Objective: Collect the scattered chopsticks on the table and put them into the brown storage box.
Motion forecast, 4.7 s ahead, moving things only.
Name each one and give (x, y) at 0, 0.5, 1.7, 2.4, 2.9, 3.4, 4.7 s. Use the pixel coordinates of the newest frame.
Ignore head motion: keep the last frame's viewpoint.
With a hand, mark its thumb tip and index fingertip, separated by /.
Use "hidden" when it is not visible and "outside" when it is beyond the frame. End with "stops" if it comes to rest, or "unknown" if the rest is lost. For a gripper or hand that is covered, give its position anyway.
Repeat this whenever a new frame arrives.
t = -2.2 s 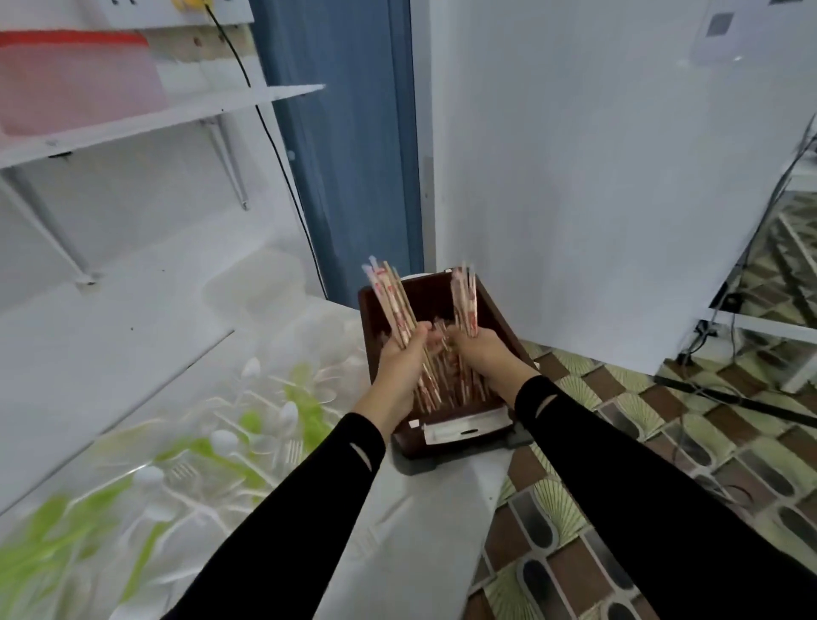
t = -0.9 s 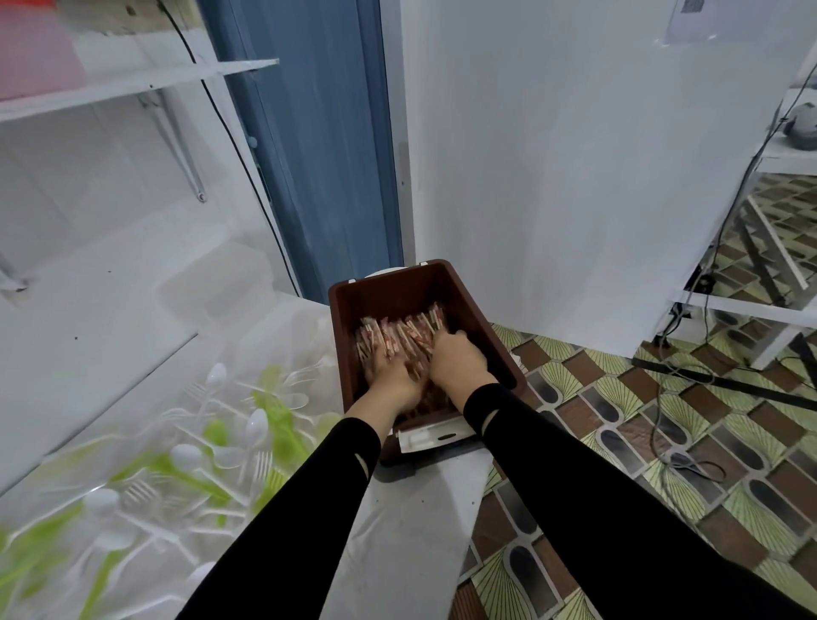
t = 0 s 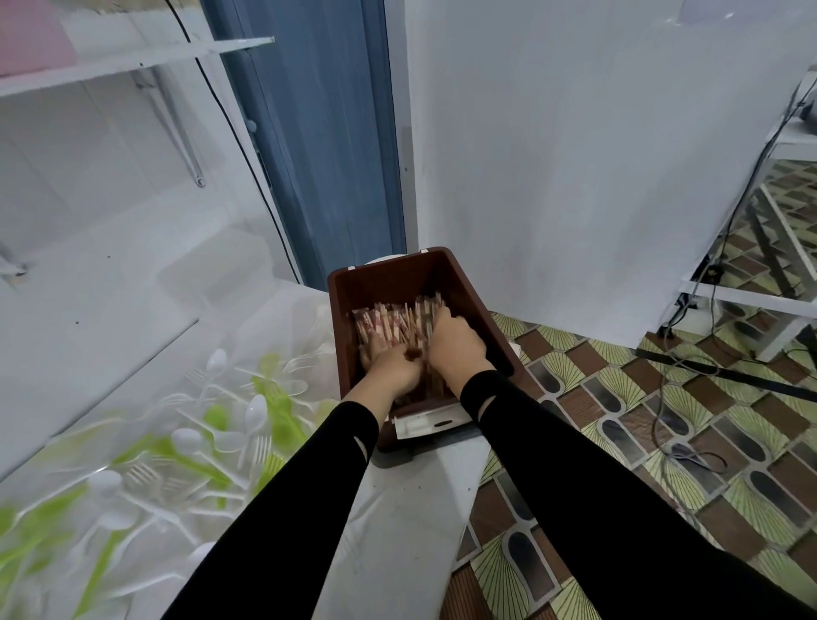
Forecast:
left hand: (414, 352)/(407, 347) (397, 349)/(386, 329) (329, 337)/(339, 317) unknown
right hand: (439, 336)/(443, 317) (429, 336)/(430, 329) (379, 333)/(374, 329) unknown

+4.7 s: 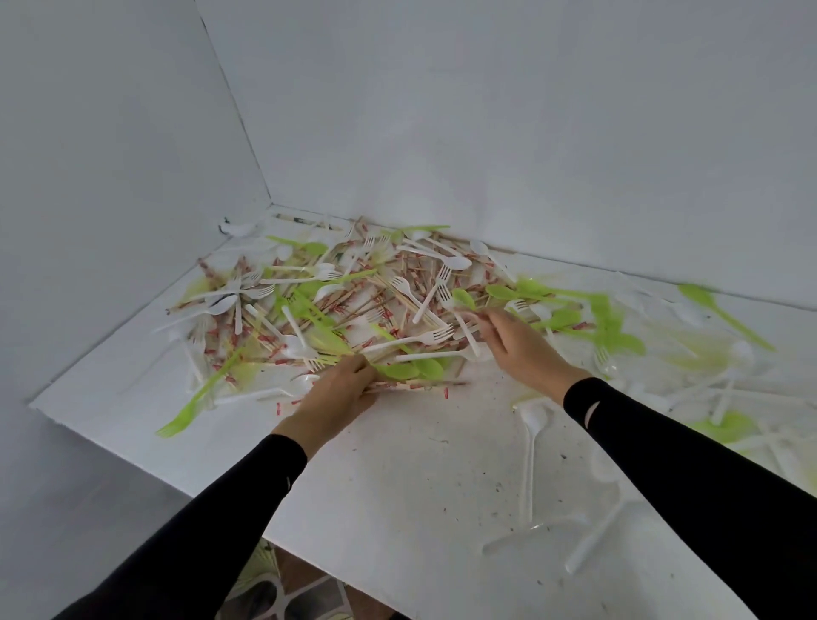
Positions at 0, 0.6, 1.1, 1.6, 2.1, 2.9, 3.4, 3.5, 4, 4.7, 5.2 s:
bundle of wrapped chopsticks: (373, 386) (383, 274) (370, 261) (392, 271) (485, 279) (502, 280) (480, 220) (470, 201) (479, 268) (467, 235) (497, 285)
bundle of wrapped chopsticks: (492, 320) (511, 293) (498, 330) (507, 325) (601, 300) (547, 332) (547, 340) (557, 331) (628, 244) (590, 313) (586, 343)
left hand: (372, 395)/(372, 388) (390, 291)/(386, 295) (389, 272)/(403, 293) (407, 285)/(417, 292) (481, 296)/(481, 306) (489, 300)/(478, 307) (486, 228)/(483, 238) (477, 208)/(471, 221) (487, 275)/(471, 296) (474, 243)/(476, 245) (492, 301)/(482, 304)
right hand: (478, 321)/(474, 324) (498, 301)/(490, 303) (496, 333)/(498, 320) (506, 334)/(501, 317) (575, 310)/(577, 320) (547, 332)/(538, 331) (548, 347)/(537, 339) (551, 338)/(544, 326) (603, 237)/(587, 256) (588, 314)/(583, 315) (577, 349)/(570, 339)

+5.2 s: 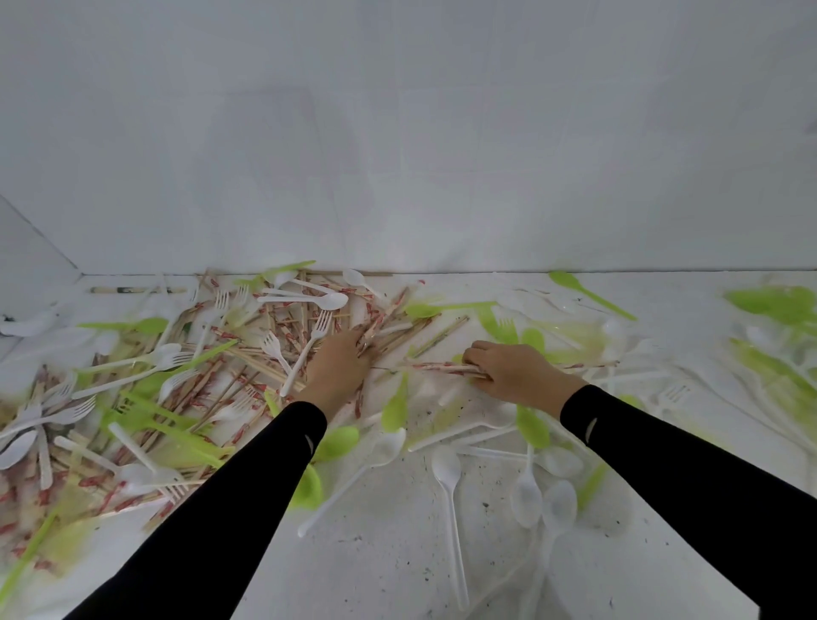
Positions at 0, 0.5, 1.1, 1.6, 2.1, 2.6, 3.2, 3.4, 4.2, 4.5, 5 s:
bundle of wrapped chopsticks: (373, 332) (365, 344) (410, 350) (416, 320) (579, 339) outside outside outside outside outside hidden
bundle of wrapped chopsticks: (479, 369) (477, 367) (518, 281) (653, 278) (697, 441) outside outside outside outside outside hidden
left hand: (376, 343)/(366, 350) (376, 363)/(364, 355) (412, 356)/(398, 367) (433, 320)/(424, 336) (611, 324)/(618, 328) outside outside outside outside outside outside
right hand: (473, 373)/(465, 361) (469, 382)/(455, 357) (493, 273)/(483, 287) (649, 233)/(623, 270) (661, 416)/(651, 461) outside outside outside outside outside outside

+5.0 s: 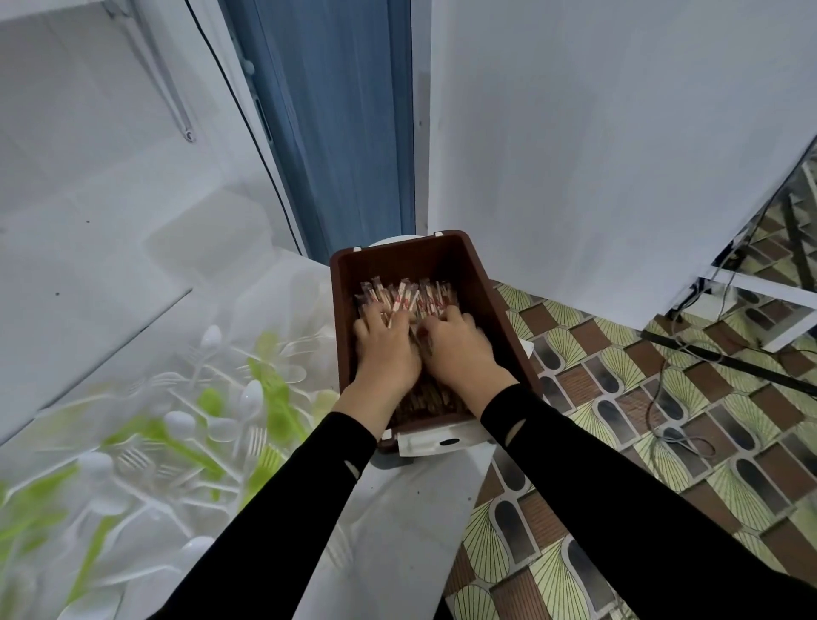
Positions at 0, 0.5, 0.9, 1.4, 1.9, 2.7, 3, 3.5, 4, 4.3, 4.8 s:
left hand: (409, 334)/(406, 312) (408, 334)/(393, 301) (418, 336)/(396, 304) (401, 337)/(387, 306) outside unknown
right hand: (429, 336)/(428, 321) (429, 332)/(438, 323) (437, 337)/(440, 318) (439, 332)/(436, 318) outside unknown

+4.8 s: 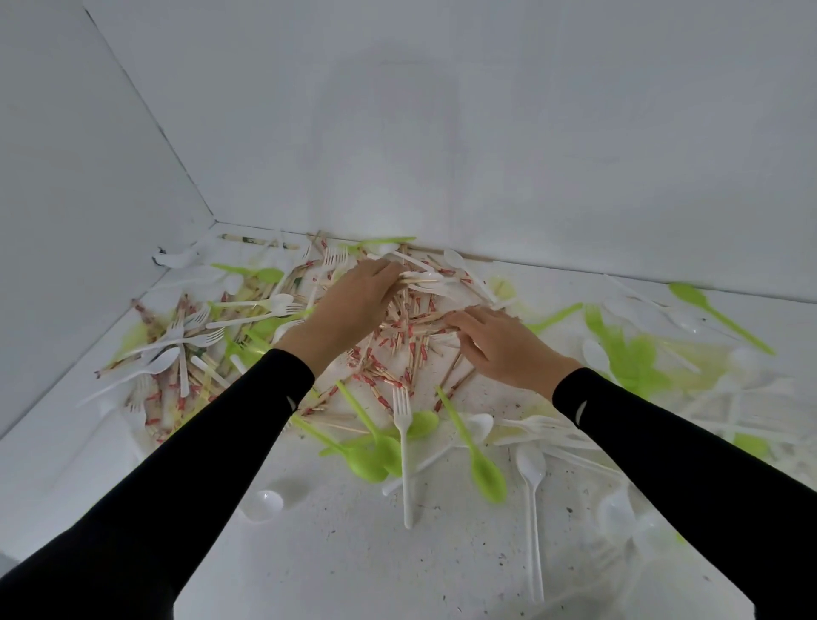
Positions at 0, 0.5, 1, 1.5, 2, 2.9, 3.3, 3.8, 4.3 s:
bundle of wrapped chopsticks: hidden hidden (399, 331) (375, 308) (359, 301) (374, 253) (385, 286) (367, 298) (369, 299)
bundle of wrapped chopsticks: hidden (471, 379) (477, 370) (475, 366) (482, 296) (451, 326) (492, 326) (494, 277) (475, 245)
left hand: (400, 281)/(399, 273) (391, 331)/(422, 301) (394, 338)/(400, 314) (383, 309)/(383, 309) (366, 311)/(360, 318) (376, 254)/(368, 258) (406, 295)/(378, 305) (381, 303)/(363, 318) (384, 302)/(368, 313)
right hand: (463, 335)/(446, 324) (489, 384)/(464, 365) (487, 379)/(478, 372) (481, 363)/(476, 360) (458, 295)/(473, 315) (452, 326)/(462, 333) (485, 326)/(498, 330) (487, 279)/(489, 290) (470, 254)/(473, 263)

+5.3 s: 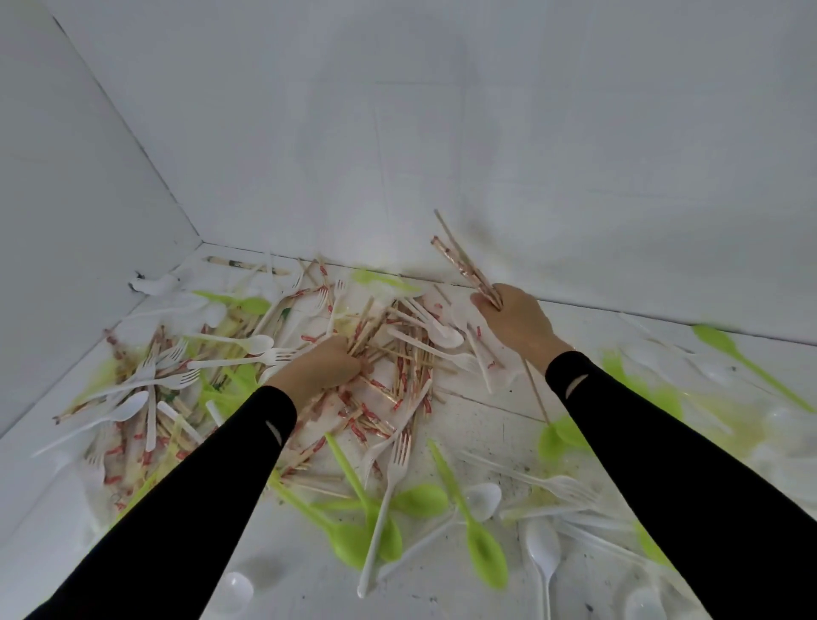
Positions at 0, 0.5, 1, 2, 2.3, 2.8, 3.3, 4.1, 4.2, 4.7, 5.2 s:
bundle of wrapped chopsticks: (355, 345) (338, 357) (345, 354) (327, 374) (337, 391) (357, 351) (388, 321) (348, 318) (339, 310) (535, 321) outside
bundle of wrapped chopsticks: (492, 297) (487, 351) (481, 358) (515, 352) (507, 348) (489, 338) (499, 355) (584, 307) (597, 303) (746, 418) outside
left hand: (372, 364)/(355, 368) (341, 393)/(328, 372) (375, 375)/(359, 387) (351, 363)/(349, 352) (361, 397)/(366, 397) (383, 358)/(378, 368) (383, 332)/(384, 333) (344, 319)/(333, 320) (324, 307)/(323, 309) (569, 305)/(564, 320) outside
right hand: (475, 292)/(489, 313) (457, 323)/(457, 346) (444, 342)/(459, 360) (496, 330)/(491, 341) (502, 354)/(504, 370) (471, 347)/(486, 357) (494, 360)/(502, 369) (559, 276)/(550, 289) (580, 269)/(559, 285) (736, 346)/(701, 371) outside

